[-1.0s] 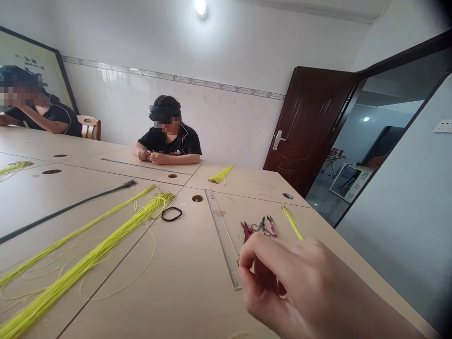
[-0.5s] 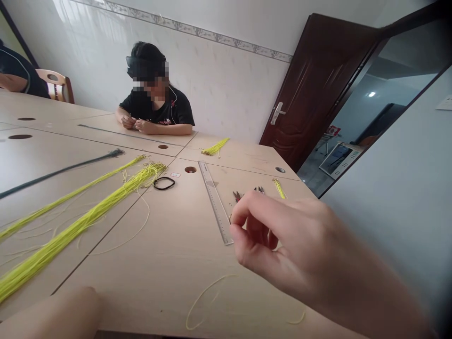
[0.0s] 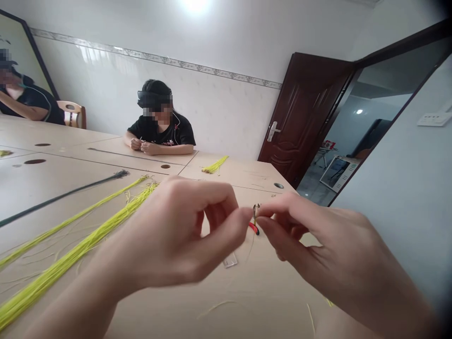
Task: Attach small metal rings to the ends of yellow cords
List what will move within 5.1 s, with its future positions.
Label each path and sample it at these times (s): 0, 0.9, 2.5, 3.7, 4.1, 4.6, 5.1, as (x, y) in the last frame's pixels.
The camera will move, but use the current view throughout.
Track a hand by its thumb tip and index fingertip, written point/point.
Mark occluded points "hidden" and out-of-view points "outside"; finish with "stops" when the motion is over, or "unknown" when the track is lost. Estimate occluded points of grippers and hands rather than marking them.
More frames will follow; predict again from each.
clear plastic ruler: (230, 258) (230, 258) (234, 256) (292, 248) (296, 244) (291, 239) (298, 238)
thin bundle of yellow cords: (312, 281) (312, 281) (312, 281) (312, 281) (311, 269) (309, 262) (318, 271)
single yellow cord with metal hook: (230, 301) (263, 260) (197, 251) (213, 318) (213, 323) (213, 318) (212, 315)
left hand: (245, 210)/(226, 227) (267, 229)/(265, 244) (192, 205)/(194, 211) (201, 217)/(202, 224) (205, 220)/(205, 229) stops
right hand: (262, 221)/(262, 229) (273, 220)/(270, 225) (261, 310)/(249, 291) outside (331, 298)/(319, 292) (315, 280)/(306, 272) (314, 268)/(313, 267)

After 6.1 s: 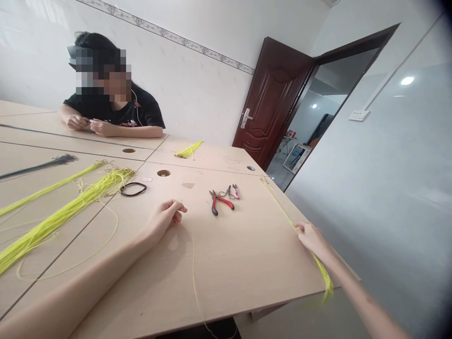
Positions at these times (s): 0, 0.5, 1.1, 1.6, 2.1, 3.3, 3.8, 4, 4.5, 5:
clear plastic ruler: (282, 209) (287, 183) (237, 191) (235, 209) (224, 216) (219, 220) (220, 220) (239, 188) (247, 205) (240, 205)
thin bundle of yellow cords: (299, 233) (293, 224) stops
single yellow cord with metal hook: (194, 280) (194, 277) (196, 285) (202, 265) (199, 255) (191, 254) (192, 257) (193, 256) (196, 259) (196, 267)
left hand: (185, 203)/(185, 212) (185, 203)/(185, 212) (187, 209)/(187, 217) (201, 223)/(201, 234) (200, 225)/(198, 234) (202, 231)/(201, 240) (200, 229)/(200, 238) (199, 225)/(197, 236) (201, 226)/(197, 240) (202, 227)/(199, 240)
right hand: (293, 226)/(293, 227) (301, 211)/(297, 207) (218, 212)/(229, 220) (228, 219)/(230, 208) (226, 233)/(226, 218) (224, 231)/(218, 223) (227, 225)/(219, 223) (235, 208)/(231, 221) (245, 216)/(255, 222) (244, 208)/(253, 217)

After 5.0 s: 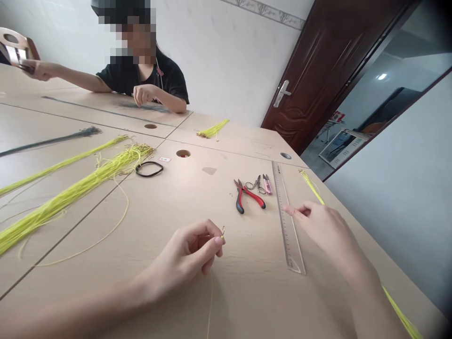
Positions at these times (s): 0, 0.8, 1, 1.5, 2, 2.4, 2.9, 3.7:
single yellow cord with metal hook: (211, 301) (203, 301) (200, 303) (198, 309) (194, 315) (193, 315) stops
left hand: (224, 237)/(218, 253) (229, 259)/(224, 274) (227, 260)/(220, 273) (229, 264)/(223, 276) (227, 270)/(223, 280) (226, 269)/(220, 281) stops
right hand: (282, 210)/(294, 225) (236, 255)/(238, 265) (240, 244)/(236, 271) (234, 263)/(248, 278) (235, 269)/(250, 280) (234, 270)/(249, 281) (234, 270)/(245, 281) (233, 271)/(245, 283)

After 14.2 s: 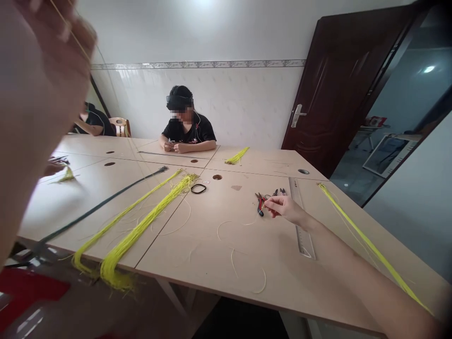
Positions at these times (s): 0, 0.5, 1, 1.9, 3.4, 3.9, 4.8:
single yellow cord with metal hook: (226, 235) (220, 241) (216, 236) (221, 243) (263, 256) stops
right hand: (263, 203)/(265, 211) (263, 210)/(265, 218) (261, 210)/(264, 219) (261, 213)/(263, 221) (264, 213)/(263, 219) (262, 222)/(262, 225) (265, 229)/(265, 231)

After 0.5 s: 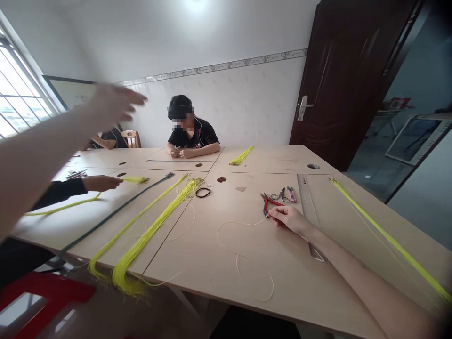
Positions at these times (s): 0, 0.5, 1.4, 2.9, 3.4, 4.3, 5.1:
single yellow cord with metal hook: (225, 245) (220, 240) (227, 247) (268, 261) stops
right hand: (268, 210)/(271, 219) (266, 211)/(270, 220) (266, 214)/(269, 223) (267, 215)/(267, 221) (266, 225)/(266, 227) (269, 232)/(269, 234) (268, 230)/(270, 233)

